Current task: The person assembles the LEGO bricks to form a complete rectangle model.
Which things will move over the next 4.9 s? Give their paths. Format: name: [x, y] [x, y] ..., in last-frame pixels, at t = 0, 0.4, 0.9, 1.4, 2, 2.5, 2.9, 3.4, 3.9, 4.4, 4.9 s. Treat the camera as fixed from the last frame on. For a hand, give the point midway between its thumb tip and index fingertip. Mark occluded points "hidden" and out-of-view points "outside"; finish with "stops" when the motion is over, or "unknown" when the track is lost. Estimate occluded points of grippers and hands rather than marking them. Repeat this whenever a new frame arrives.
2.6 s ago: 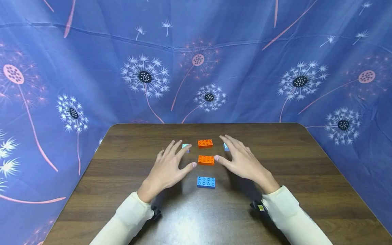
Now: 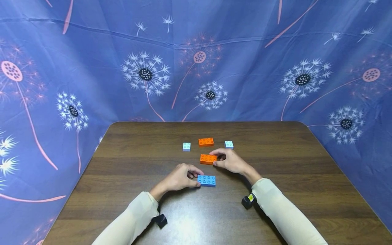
blue 2x4 LEGO brick: [207, 180] [204, 177] [197, 168] [197, 169] [196, 172] stops
orange 2x4 LEGO brick: [208, 159] [211, 161] [217, 162] [215, 168] [213, 172] stops
left hand: [206, 182] [202, 178] [196, 170] [196, 171] [195, 174] stops
right hand: [215, 161] [217, 161] [225, 164] [223, 170] [220, 173] [220, 175] [219, 175] [219, 164] [216, 147] [215, 138] [213, 140]

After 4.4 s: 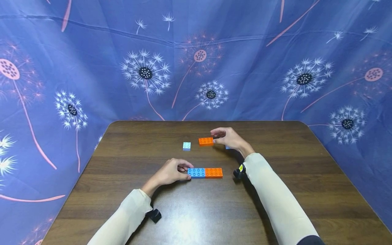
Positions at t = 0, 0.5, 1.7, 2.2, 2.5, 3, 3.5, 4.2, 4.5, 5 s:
orange 2x4 LEGO brick: [206, 142] [207, 141] [207, 143] [208, 157] [209, 164] [206, 169] stops
left hand: [195, 175] [195, 175] [195, 175] [195, 175] [195, 175] [196, 175] [197, 174] [204, 170] stops
right hand: [216, 137] [214, 140] [214, 143] [216, 158] [216, 166] [213, 171] stops

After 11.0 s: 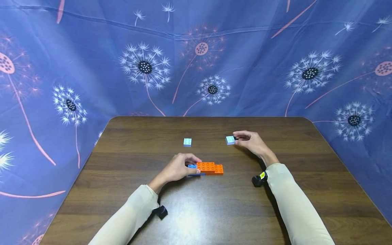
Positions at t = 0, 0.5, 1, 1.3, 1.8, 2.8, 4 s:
light blue 2x2 LEGO brick: [230, 140] [230, 140] [230, 141] [230, 142] [230, 144] [226, 158] [219, 167]
right hand: [239, 139] [237, 139] [236, 141] [236, 142] [235, 144] [231, 159] [225, 170]

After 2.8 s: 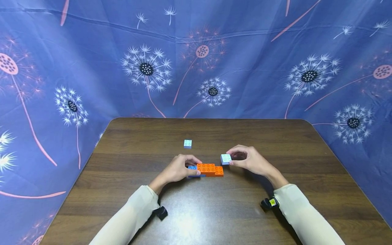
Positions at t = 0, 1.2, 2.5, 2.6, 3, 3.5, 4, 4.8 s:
light blue 2x2 LEGO brick: [226, 159] [219, 168] stops
left hand: [204, 171] [205, 171] [205, 171] [205, 171] [205, 171] [205, 168] [197, 153] [189, 143]
right hand: [232, 160] [225, 171] stops

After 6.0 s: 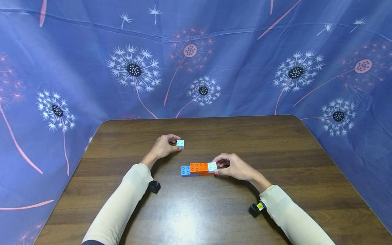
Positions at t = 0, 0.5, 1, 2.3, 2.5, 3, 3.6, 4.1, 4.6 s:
light blue 2x2 LEGO brick: [180, 144] [180, 144] [181, 147] [181, 155] [181, 156] [183, 163] [184, 167] stops
left hand: [184, 144] [183, 145] [184, 147] [185, 156] [185, 158] [186, 164] [187, 170] stops

